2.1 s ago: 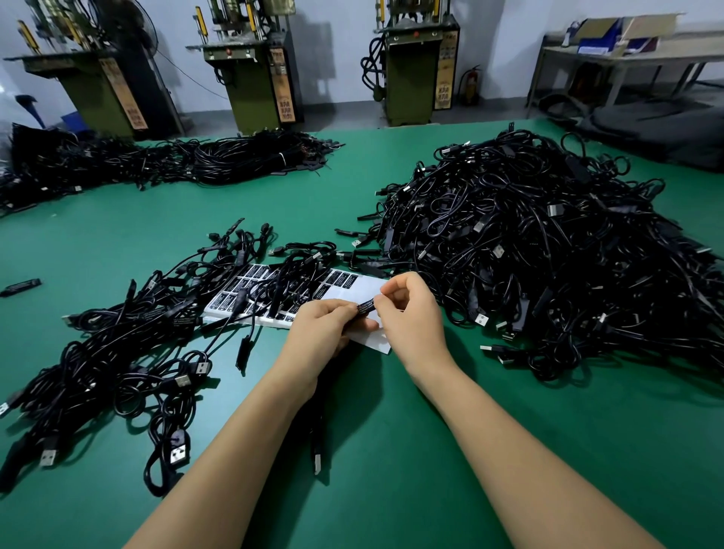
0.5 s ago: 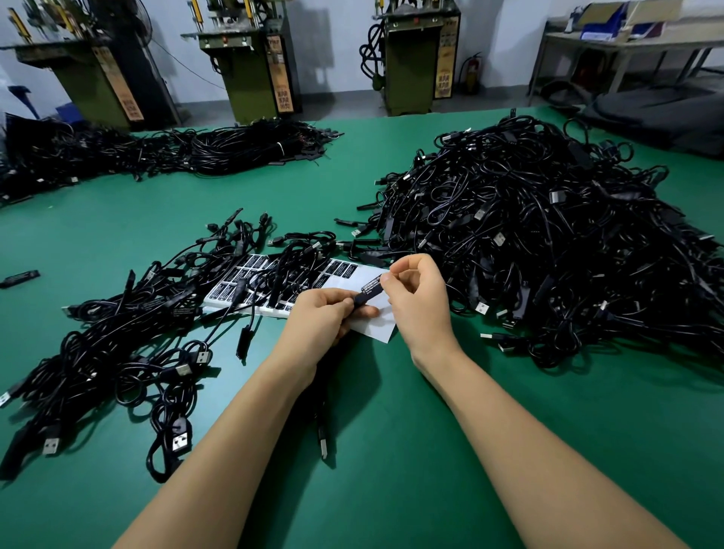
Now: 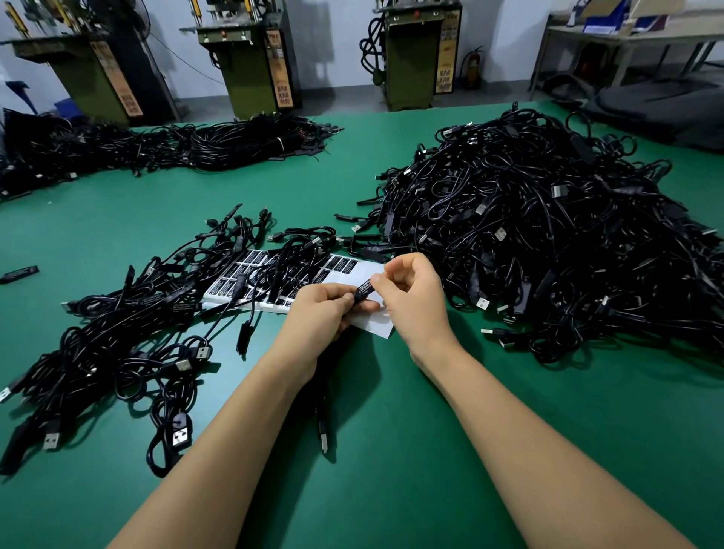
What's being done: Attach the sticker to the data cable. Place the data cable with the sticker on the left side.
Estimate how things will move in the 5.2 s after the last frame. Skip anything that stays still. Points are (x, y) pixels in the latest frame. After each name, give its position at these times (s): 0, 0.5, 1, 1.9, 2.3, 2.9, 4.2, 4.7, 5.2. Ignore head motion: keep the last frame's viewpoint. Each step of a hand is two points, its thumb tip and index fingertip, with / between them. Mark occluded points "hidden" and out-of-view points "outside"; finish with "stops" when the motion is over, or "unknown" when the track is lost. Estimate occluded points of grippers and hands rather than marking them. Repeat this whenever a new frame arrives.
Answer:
black USB data cable: (324, 369) (324, 371) (324, 370) (325, 369) (325, 370) (327, 370) (329, 373) (332, 374) (305, 376)
small black sticker: (364, 290) (365, 290) (365, 291) (365, 289) (364, 290) (366, 287) (367, 281) (365, 286) (344, 282)
left hand: (351, 295)/(368, 294) (352, 295)/(370, 295) (350, 295)/(369, 296) (350, 295)/(370, 294) (352, 292)/(370, 295) (358, 287)/(377, 297) (353, 289)/(368, 297) (357, 286)/(373, 302) (330, 291)/(342, 300)
right hand: (375, 276)/(384, 270) (375, 277)/(382, 272) (375, 278)/(384, 273) (375, 277)/(383, 272) (375, 279)/(381, 275) (375, 278)/(382, 274) (406, 265)/(402, 265) (371, 277)/(373, 277) (400, 262)/(389, 264)

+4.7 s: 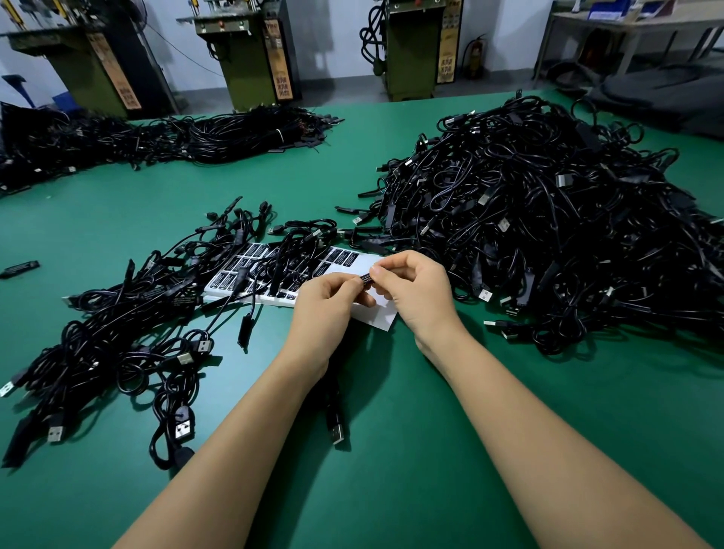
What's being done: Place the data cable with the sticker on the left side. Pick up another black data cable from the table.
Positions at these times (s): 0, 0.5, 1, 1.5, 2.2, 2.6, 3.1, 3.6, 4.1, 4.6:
black USB data cable: (334, 367) (306, 369) (73, 369) (49, 346) stops
black USB data cable: hidden hidden hidden hidden (374, 236) (389, 281) (339, 336) (334, 351) (315, 342) (318, 349)
small black sticker: (366, 278) (345, 275) hidden hidden hidden hidden hidden hidden hidden hidden
white sheet of black stickers: (355, 272) (355, 272) (355, 272) (367, 278) (350, 276) (355, 276) (348, 271) (348, 271) (340, 281) (345, 286)
left hand: (358, 278)/(375, 295) (331, 283)/(344, 293) (114, 285)/(112, 290) (356, 294)/(360, 284) (352, 298)/(364, 290) (347, 293)/(359, 288) (361, 285)/(364, 280) (352, 294)/(352, 294) (289, 284)/(301, 286) (280, 274)/(304, 284)
right hand: (372, 270)/(374, 269) (402, 254)/(390, 256) (427, 252)/(420, 255) (407, 265)/(401, 258) (380, 224)/(381, 225) (415, 209)/(419, 218) (390, 257)/(380, 270) (380, 265)/(373, 281) (350, 256)/(344, 258) (336, 263)/(328, 268)

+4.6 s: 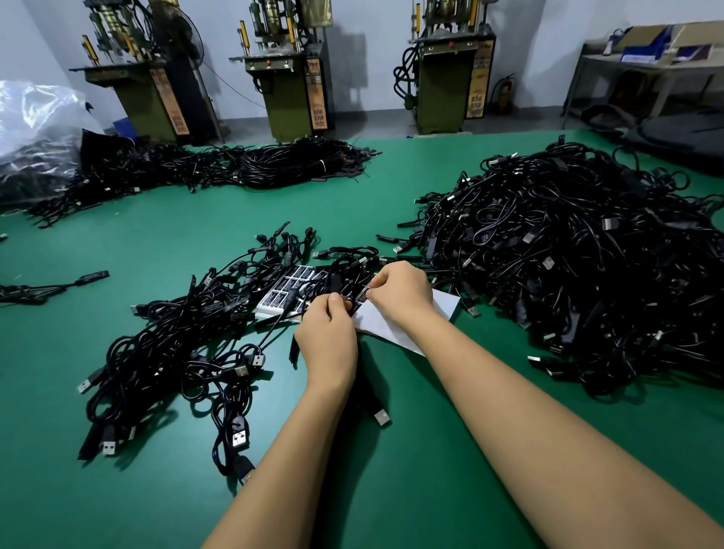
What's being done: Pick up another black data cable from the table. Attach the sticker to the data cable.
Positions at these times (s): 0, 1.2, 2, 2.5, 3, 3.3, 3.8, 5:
black USB data cable: (361, 371) (365, 378) (367, 376) (383, 373) (373, 375) (375, 375) (374, 375) (381, 376)
small black sticker: hidden (365, 294) (365, 286) (418, 295) (421, 290) (409, 298) stops
white sheet of black stickers: (387, 312) (388, 315) (389, 310) (402, 315) stops
left hand: (330, 297)/(350, 308) (333, 303)/(348, 321) (335, 301)/(348, 322) (381, 293)/(397, 305) (393, 314)/(411, 312) (398, 306)/(417, 315) (393, 303)/(414, 309) (401, 298)/(419, 312)
right hand: (378, 289)/(370, 294) (381, 291)/(378, 290) (371, 287)/(365, 279) (428, 288)/(432, 280) (427, 284)/(439, 274) (412, 288)/(424, 280) (415, 287)/(428, 283) (413, 287)/(426, 286)

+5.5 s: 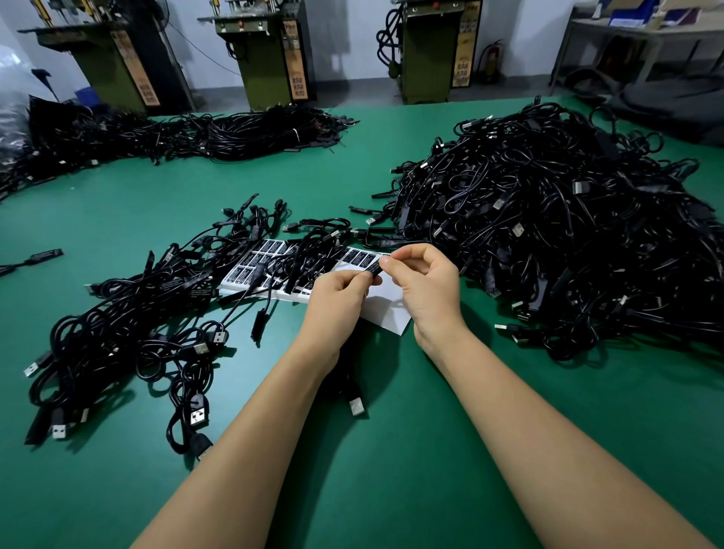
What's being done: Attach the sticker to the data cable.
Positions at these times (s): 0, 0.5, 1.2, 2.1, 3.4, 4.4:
left hand: (367, 272)/(387, 282) (366, 274)/(384, 286) (366, 270)/(385, 281) (365, 272)/(383, 284) (358, 286)/(383, 289) (372, 280)/(384, 290)

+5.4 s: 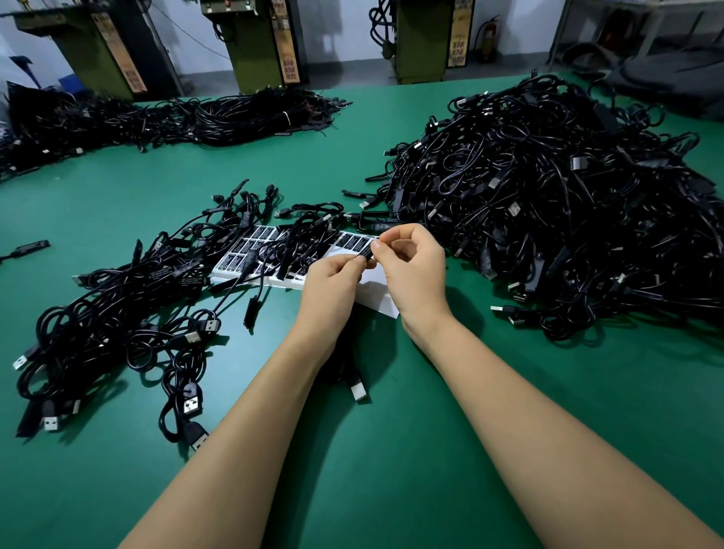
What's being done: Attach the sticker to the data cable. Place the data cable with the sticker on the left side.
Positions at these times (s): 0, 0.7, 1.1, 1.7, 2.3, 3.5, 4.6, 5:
black USB data cable: (346, 340) (344, 340) (346, 341) (348, 341) (350, 342) (338, 341) (111, 335) (91, 330)
left hand: (360, 257)/(379, 265) (354, 265)/(380, 273) (361, 256)/(380, 266) (361, 258)/(381, 282) (365, 263)/(373, 288) (354, 257)/(374, 275) (131, 234)/(125, 257) (179, 220)/(165, 223)
right hand: (376, 244)/(382, 243) (378, 244)/(382, 243) (376, 244)/(382, 243) (373, 244)/(376, 242) (382, 255)/(373, 250) (380, 240)/(374, 249) (395, 249)/(382, 243) (392, 237)/(382, 241)

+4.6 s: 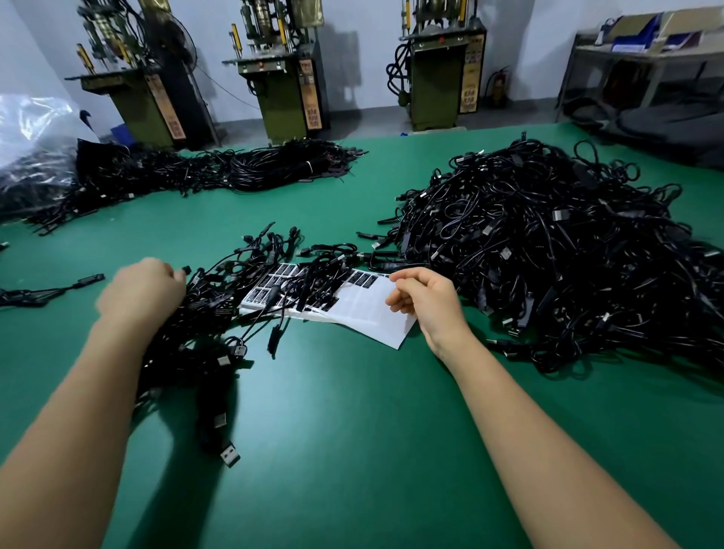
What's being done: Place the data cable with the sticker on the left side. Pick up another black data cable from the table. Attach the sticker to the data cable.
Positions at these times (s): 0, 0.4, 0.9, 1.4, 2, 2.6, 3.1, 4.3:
black USB data cable: (156, 357) (140, 352) hidden hidden hidden hidden hidden hidden
black USB data cable: hidden (299, 285) (308, 281) (331, 237) (310, 310) (297, 357) (284, 358) (279, 352)
left hand: (177, 271)/(171, 290) (218, 259)/(205, 261) (300, 261)/(297, 265) (315, 188)/(316, 188) (353, 267)/(366, 280) (352, 295)/(356, 297) (332, 301)/(340, 303) (325, 299)/(325, 303)
right hand: (401, 286)/(389, 281) (399, 276)/(389, 279) (398, 275)/(389, 278) (397, 276)/(390, 278) (397, 273)/(388, 281) (389, 277)/(382, 290) (387, 292)/(382, 287) (363, 292)/(374, 278)

